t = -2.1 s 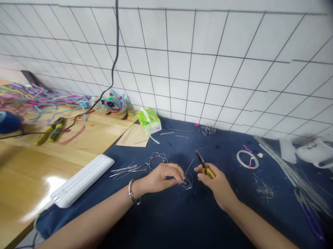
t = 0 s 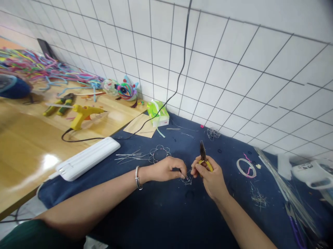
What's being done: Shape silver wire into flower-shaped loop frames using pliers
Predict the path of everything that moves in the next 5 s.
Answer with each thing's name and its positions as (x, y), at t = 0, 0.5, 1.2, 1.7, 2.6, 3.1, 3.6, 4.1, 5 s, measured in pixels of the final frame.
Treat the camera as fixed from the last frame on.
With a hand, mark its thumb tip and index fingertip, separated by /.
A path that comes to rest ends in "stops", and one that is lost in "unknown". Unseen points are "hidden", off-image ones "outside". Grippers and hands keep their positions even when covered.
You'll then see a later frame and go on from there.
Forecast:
yellow-handled needle-nose pliers: (204, 159) (204, 160) (206, 159) (206, 182) (205, 184) (207, 182) (204, 182) stops
left hand: (185, 176)/(186, 178) (186, 177)/(190, 178) (187, 177)/(193, 176) (186, 176)/(195, 172) (186, 181)/(196, 172) (187, 169)/(188, 171) (187, 176)/(189, 174) (188, 176)/(186, 176) (187, 176)/(191, 173)
right hand: (197, 164)/(198, 160) (198, 165)/(198, 160) (203, 164)/(201, 158) (207, 190)/(204, 182) (204, 190)/(203, 181) (206, 187)/(205, 178) (204, 187)/(202, 180) stops

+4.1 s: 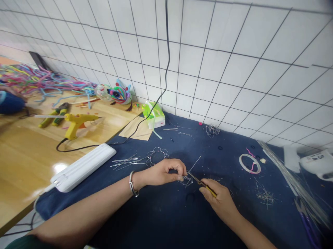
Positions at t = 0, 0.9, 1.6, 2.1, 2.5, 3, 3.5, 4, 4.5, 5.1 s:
left hand: (183, 179)/(182, 180) (184, 179)/(187, 175) (182, 177)/(184, 179) (181, 167)/(187, 167) (181, 173)/(185, 175) (184, 183)/(185, 179) (183, 178)/(185, 177) (184, 179)/(188, 179) (182, 183)/(195, 176) (181, 182)/(196, 174)

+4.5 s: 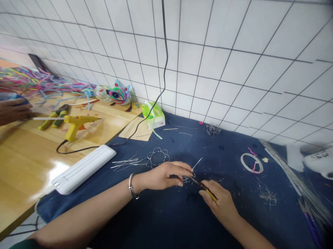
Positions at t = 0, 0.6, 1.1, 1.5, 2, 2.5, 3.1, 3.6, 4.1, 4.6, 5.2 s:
yellow-handled needle-nose pliers: (204, 187) (204, 188) (203, 187) (204, 188) (202, 191) stops
silver wire loop frame: (187, 179) (185, 178) (185, 177) (185, 181) (186, 183) stops
left hand: (183, 184)/(195, 178) (182, 184)/(196, 176) (182, 182)/(196, 173) (179, 187)/(196, 178) (180, 182)/(196, 178) (179, 179)/(196, 178) stops
right hand: (203, 192)/(200, 183) (204, 192)/(200, 185) (204, 192)/(201, 184) (204, 194)/(200, 185) (202, 196)/(198, 187) (202, 197)/(197, 186) (201, 197)/(197, 187) (202, 200)/(198, 188) (203, 200)/(198, 189) (203, 199)/(198, 189) (204, 198)/(198, 189)

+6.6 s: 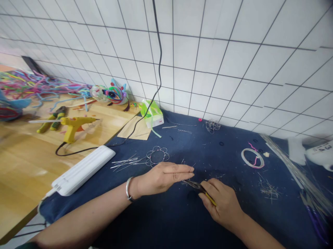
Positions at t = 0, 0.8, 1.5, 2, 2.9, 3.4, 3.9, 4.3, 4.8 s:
yellow-handled needle-nose pliers: (202, 190) (202, 189) (207, 177) (211, 177) (219, 179) stops
silver wire loop frame: (186, 183) (186, 182) (185, 178) (183, 186) (182, 174) (182, 178) (178, 180) stops
left hand: (178, 177)/(194, 176) (178, 176)/(193, 175) (179, 170)/(191, 163) (182, 178)/(194, 174) (180, 173)/(188, 171) (180, 177)/(186, 171) (183, 177)/(180, 175) (182, 171)/(181, 171) (182, 168)/(181, 169)
right hand: (204, 195)/(200, 186) (204, 196)/(200, 184) (208, 183)/(206, 173) (203, 174)/(188, 166) (204, 168)/(198, 163) (200, 167)/(197, 165) (198, 169)/(195, 167) (196, 170)/(193, 171) (190, 175)/(189, 164)

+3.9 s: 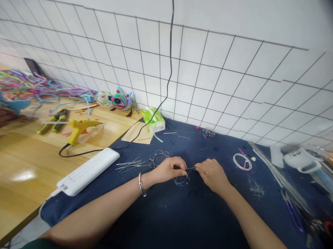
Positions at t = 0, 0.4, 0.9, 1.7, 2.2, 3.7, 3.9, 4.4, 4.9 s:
left hand: (187, 174)/(184, 173) (185, 170)/(185, 170) (185, 168)/(184, 169) (185, 166)/(183, 168) (184, 167)/(183, 169) (184, 167)/(187, 174) (184, 168)/(187, 174) (184, 172)/(189, 172) (185, 174)/(186, 175)
right hand: (198, 168)/(196, 168) (197, 169)/(194, 170) (192, 173)/(191, 164) (195, 170)/(191, 166) (194, 170)/(191, 166) (194, 169)/(191, 167) (194, 169)/(191, 167) (195, 168)/(192, 166) (199, 169)/(193, 167)

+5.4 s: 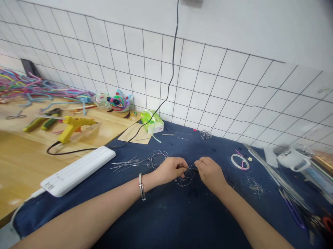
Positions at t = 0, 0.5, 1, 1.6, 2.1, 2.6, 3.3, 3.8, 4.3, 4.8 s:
yellow-handled needle-nose pliers: (217, 173) (217, 173) (217, 173) (217, 173) (217, 173) (217, 173) (217, 173) (217, 173) (217, 173) (206, 173)
silver wire loop frame: (185, 176) (185, 175) (186, 175) (184, 176) (184, 177) (183, 174) (183, 179) (183, 180) (181, 182) (181, 175)
left hand: (186, 169)/(188, 171) (186, 169)/(189, 170) (187, 168)/(188, 169) (189, 166)/(190, 170) (188, 164)/(186, 167) (187, 161)/(187, 166) (188, 169)/(188, 167) (190, 171)/(188, 169) (189, 173)/(193, 167) (187, 165)/(188, 159)
right hand: (199, 165)/(195, 166) (197, 164)/(194, 164) (196, 164)/(193, 164) (194, 167)/(193, 168) (192, 169)/(190, 170) (194, 166)/(193, 169) (194, 167)/(191, 167) (192, 168)/(191, 169) (191, 170)/(190, 172) (201, 172)/(199, 168)

